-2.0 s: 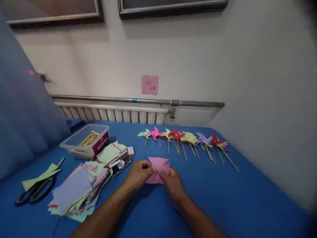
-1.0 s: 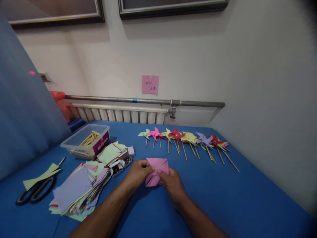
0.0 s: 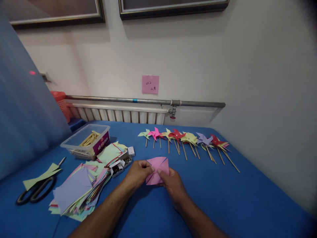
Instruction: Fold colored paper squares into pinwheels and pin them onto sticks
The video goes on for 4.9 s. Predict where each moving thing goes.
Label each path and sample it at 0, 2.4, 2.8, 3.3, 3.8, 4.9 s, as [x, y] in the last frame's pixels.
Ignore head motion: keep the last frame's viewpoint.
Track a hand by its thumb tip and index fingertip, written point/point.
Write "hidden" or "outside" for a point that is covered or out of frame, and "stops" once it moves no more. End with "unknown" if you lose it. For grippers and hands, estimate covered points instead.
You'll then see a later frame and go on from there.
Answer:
pink paper pinwheel: [158, 171] [155, 173] [153, 166] [151, 162] [158, 166] [161, 169]
left hand: [159, 166]/[151, 171] [157, 171]/[154, 171] [154, 164]/[149, 168] [153, 160]/[150, 166] [160, 164]/[158, 168] [160, 170]/[152, 172]

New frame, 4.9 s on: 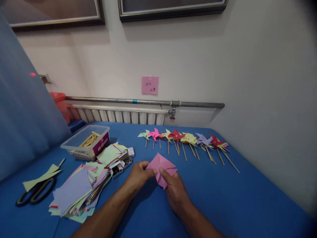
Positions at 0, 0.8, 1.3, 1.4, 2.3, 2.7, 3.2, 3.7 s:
left hand: [160, 171]/[152, 173] [159, 171]/[153, 170] [159, 172]/[154, 170] [159, 171]/[155, 169] [152, 166]/[156, 171] [153, 168]/[157, 172] stops
right hand: [157, 167]/[155, 163] [159, 165]/[154, 164] [158, 168]/[155, 167] [157, 168]/[155, 168] [157, 169]/[157, 175] [158, 169]/[158, 175] [157, 168]/[158, 176] [158, 166]/[158, 173]

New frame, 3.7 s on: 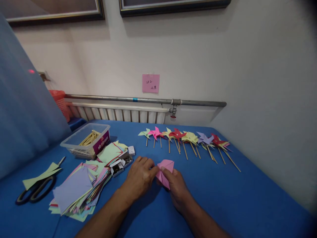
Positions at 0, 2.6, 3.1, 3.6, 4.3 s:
pink paper pinwheel: [164, 172] [158, 171] [157, 172] [157, 173] [155, 178]
left hand: [155, 168]/[157, 170] [158, 170]/[151, 171] [159, 172]/[150, 173] [156, 164]/[148, 169] [153, 180]/[148, 179]

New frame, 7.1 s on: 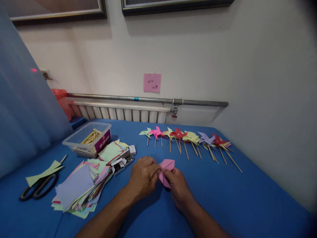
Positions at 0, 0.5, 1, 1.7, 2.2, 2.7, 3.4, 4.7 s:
pink paper pinwheel: [165, 171] [166, 171] [166, 171] [160, 168] [158, 171] [159, 170] [157, 172] [155, 176]
left hand: [156, 169]/[161, 171] [156, 170]/[160, 171] [156, 169]/[160, 168] [158, 167]/[154, 169] [159, 171]/[153, 172] [159, 171]/[154, 172] [158, 169]/[157, 168] [153, 177]/[152, 178]
right hand: [159, 167]/[160, 171] [159, 166]/[160, 171] [158, 165]/[160, 171] [157, 168]/[157, 172] [156, 171]/[156, 174] [156, 170]/[155, 173] [154, 171]/[152, 171] unknown

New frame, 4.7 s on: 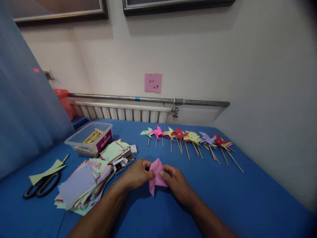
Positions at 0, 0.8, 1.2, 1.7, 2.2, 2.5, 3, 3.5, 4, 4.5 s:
pink paper pinwheel: [157, 175] [162, 170] [162, 169] [164, 168] [162, 169] [162, 169] [165, 170] stops
left hand: [154, 177]/[153, 177] [163, 170]/[161, 170] [163, 169]/[161, 170] [161, 165]/[157, 167] [156, 160]/[153, 162] [155, 160]/[153, 163] [156, 166]/[159, 170] stops

